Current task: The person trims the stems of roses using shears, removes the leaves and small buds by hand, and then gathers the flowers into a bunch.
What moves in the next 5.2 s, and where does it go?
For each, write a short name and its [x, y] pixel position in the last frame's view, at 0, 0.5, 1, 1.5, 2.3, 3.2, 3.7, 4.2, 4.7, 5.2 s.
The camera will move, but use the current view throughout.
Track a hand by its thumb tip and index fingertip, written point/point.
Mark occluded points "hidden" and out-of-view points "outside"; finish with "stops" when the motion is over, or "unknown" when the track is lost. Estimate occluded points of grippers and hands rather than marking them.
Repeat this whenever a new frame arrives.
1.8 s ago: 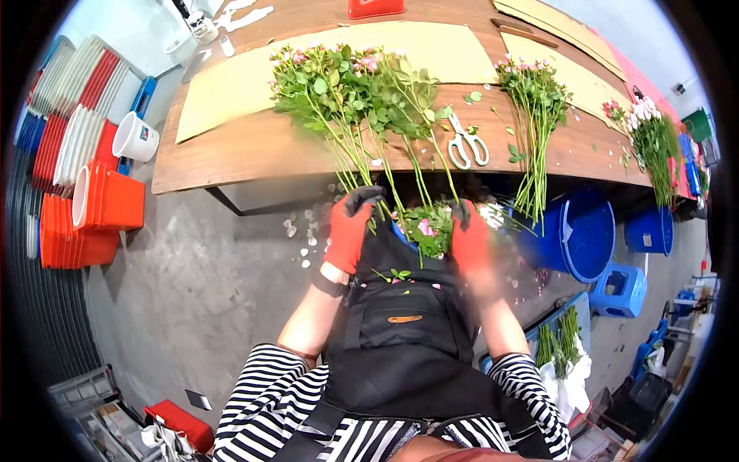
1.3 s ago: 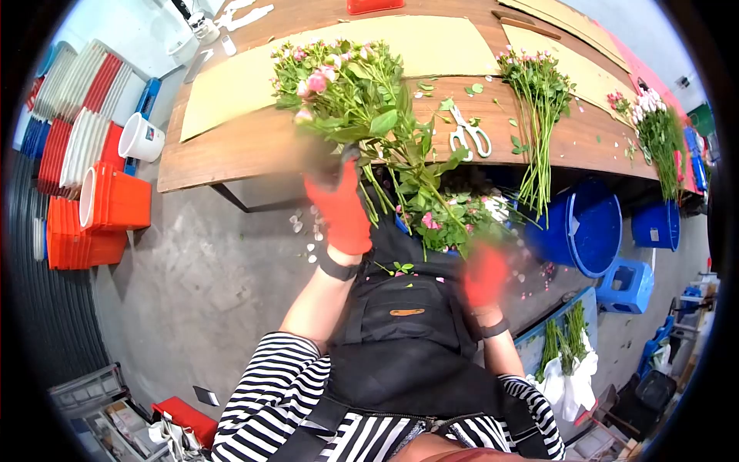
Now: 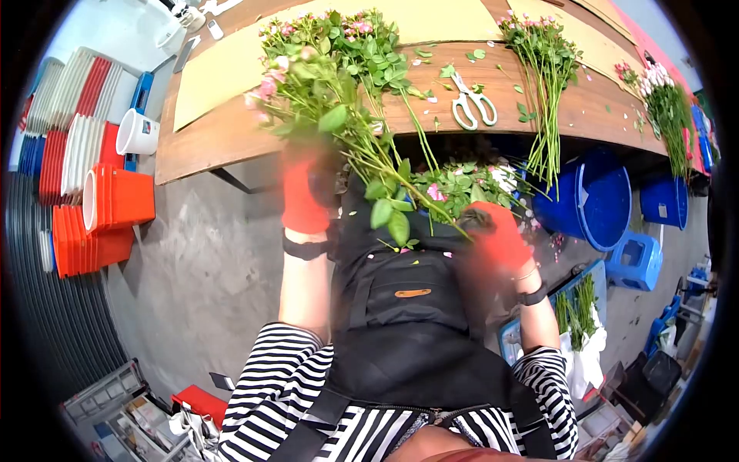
pink spray rose stem: [341, 129] [360, 111] [285, 110] [334, 118] [346, 141] [354, 154] [376, 171] [376, 168] [367, 166] [375, 174]
pale green shears: [470, 102] [470, 102] [470, 102] [467, 108] [432, 222] [453, 203] [441, 211] [434, 219] [439, 233] [440, 235]
left hand: [320, 147]/[317, 127] [340, 146]/[330, 128] [267, 137]/[260, 125] [330, 153]/[313, 141] [352, 178]/[316, 160] [337, 196]/[339, 170] [376, 220]/[369, 186] [373, 217]/[364, 185] [370, 209]/[370, 186] [374, 215]/[374, 185]
right hand: [466, 232]/[467, 210] [400, 199]/[409, 165] [476, 176]/[474, 139] [464, 121]/[484, 119] [426, 251]/[446, 206] [453, 243]/[477, 189] [431, 250]/[456, 191] [422, 251]/[438, 207] [442, 270]/[454, 215] [455, 271]/[454, 221]

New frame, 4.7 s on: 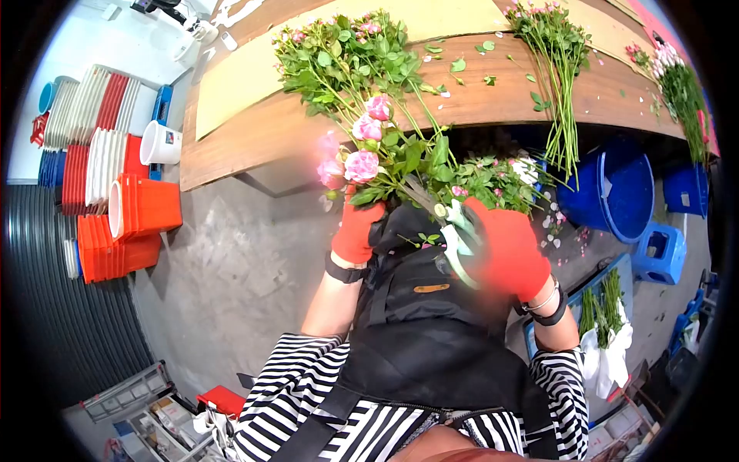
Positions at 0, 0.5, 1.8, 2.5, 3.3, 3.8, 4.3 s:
pink spray rose stem: [381, 162] [389, 170] [388, 181] [388, 186] [367, 179] [383, 116] [459, 119]
pale green shears: [450, 223] [452, 225] [488, 214] [470, 224] [480, 243] [490, 220] [508, 199]
left hand: [386, 203]/[385, 182] [389, 209]/[388, 180] [383, 203]/[385, 177] [380, 185]/[397, 180] [388, 193]/[387, 179] [391, 144]/[383, 131] [461, 158]/[451, 141]
right hand: [456, 260]/[465, 204] [469, 262]/[466, 211] [493, 256]/[474, 203] [483, 260]/[464, 216] [484, 268]/[483, 235] [489, 245]/[483, 214] [518, 210]/[497, 187]

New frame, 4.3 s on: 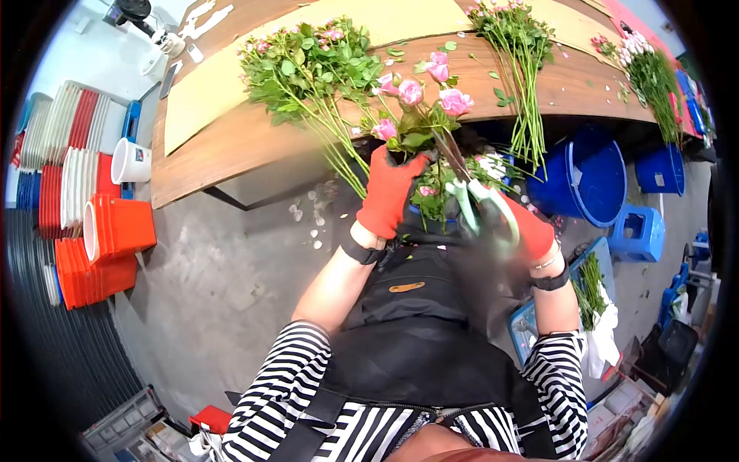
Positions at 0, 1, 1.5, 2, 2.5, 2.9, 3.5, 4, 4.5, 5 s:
pink spray rose stem: [420, 119] [449, 120] [449, 127] [445, 123] [438, 117] [438, 115] [459, 136] [469, 143] [446, 120] [447, 115]
pale green shears: [473, 193] [480, 180] [472, 196] [476, 201] [455, 212] [455, 210] [480, 202] [488, 200] [498, 197] [485, 206]
left hand: [424, 156]/[414, 140] [446, 163]/[425, 139] [452, 177]/[432, 154] [447, 164]/[424, 143] [448, 162]/[430, 142] [445, 164]/[436, 141] [451, 175]/[446, 152] [455, 184]/[452, 158] [442, 164]/[426, 133] [444, 164]/[442, 143]
right hand: [486, 203]/[462, 183] [470, 218]/[488, 165] [467, 229]/[478, 182] [473, 241]/[488, 186] [448, 237]/[471, 196] [447, 235]/[466, 193] [484, 231]/[481, 186] [494, 212]/[485, 196] [505, 234]/[493, 187] [492, 228]/[483, 195]

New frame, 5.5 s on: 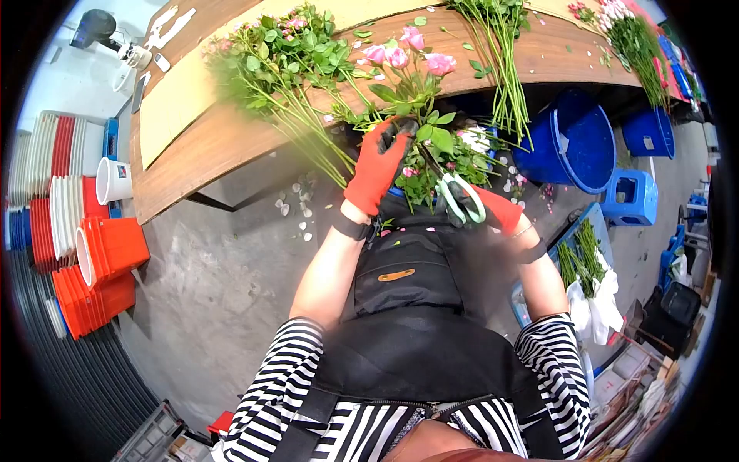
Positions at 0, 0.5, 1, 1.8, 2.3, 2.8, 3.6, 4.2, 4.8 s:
pink spray rose stem: [413, 95] [403, 94] [405, 107] [415, 111] [434, 116] [445, 119] [434, 123] [369, 94] [345, 88]
pale green shears: [453, 188] [476, 201] [481, 148] [504, 113] [502, 116] [504, 116] [493, 118] [462, 100] [424, 64]
left hand: [402, 135]/[389, 122] [413, 138]/[405, 117] [395, 143]/[409, 124] [403, 145]/[401, 125] [417, 155]/[409, 127] [422, 159]/[412, 131] [418, 163]/[422, 135] [367, 124]/[358, 115] [353, 129]/[338, 120]
right hand: [458, 194]/[443, 192] [474, 225]/[468, 184] [494, 181]/[506, 142] [533, 139]/[528, 88] [535, 140]/[518, 93] [542, 136]/[520, 86] [531, 133]/[511, 95] [464, 110]/[478, 94] [413, 98]/[413, 74]

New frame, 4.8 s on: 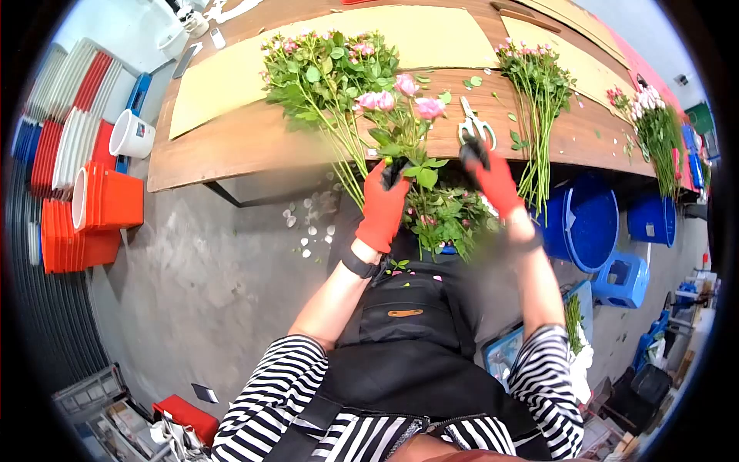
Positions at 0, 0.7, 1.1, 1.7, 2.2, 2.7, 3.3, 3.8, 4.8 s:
pink spray rose stem: [404, 133] [471, 128] [460, 130] [442, 130] [412, 153] [446, 123] [441, 209] [433, 227] [440, 279]
left hand: [402, 174]/[389, 161] [447, 220]/[458, 201] [461, 202]/[443, 155] [398, 185]/[395, 157] [416, 193]/[406, 166] [426, 212]/[420, 199] [415, 230]/[425, 183] [434, 223]/[442, 193] [448, 261]/[452, 236]
right hand: [463, 161]/[467, 137] [462, 212]/[465, 197] [468, 210]/[465, 193] [465, 219]/[472, 198] [460, 232]/[466, 209] [459, 226]/[460, 206] [472, 251]/[459, 242] [459, 237]/[447, 212] [450, 257]/[478, 231]

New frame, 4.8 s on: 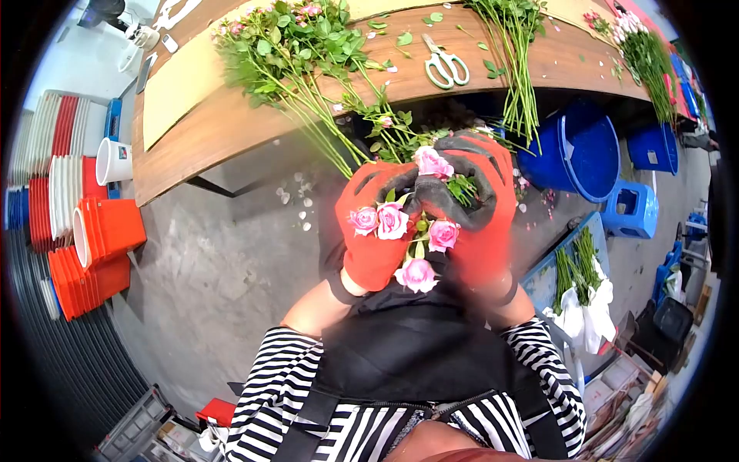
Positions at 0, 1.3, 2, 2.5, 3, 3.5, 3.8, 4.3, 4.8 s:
pink spray rose stem: [411, 222] [412, 227] [428, 258] [395, 221] [412, 220] [419, 223] [432, 247] [415, 217] [434, 209]
left hand: [420, 199]/[416, 170] [417, 207]/[427, 181] [418, 243]/[454, 213] [417, 195]/[416, 172] [419, 200]/[422, 172] [420, 201]/[426, 175] [433, 220]/[446, 196] [432, 203]/[436, 173] [418, 200]/[423, 167]
right hand: [418, 194]/[444, 158] [470, 170]/[475, 152] [479, 215]/[469, 170] [462, 191]/[465, 167] [444, 191]/[451, 163] [465, 166]/[461, 137] [473, 203]/[476, 162] [452, 201]/[449, 149] [439, 193]/[444, 146]

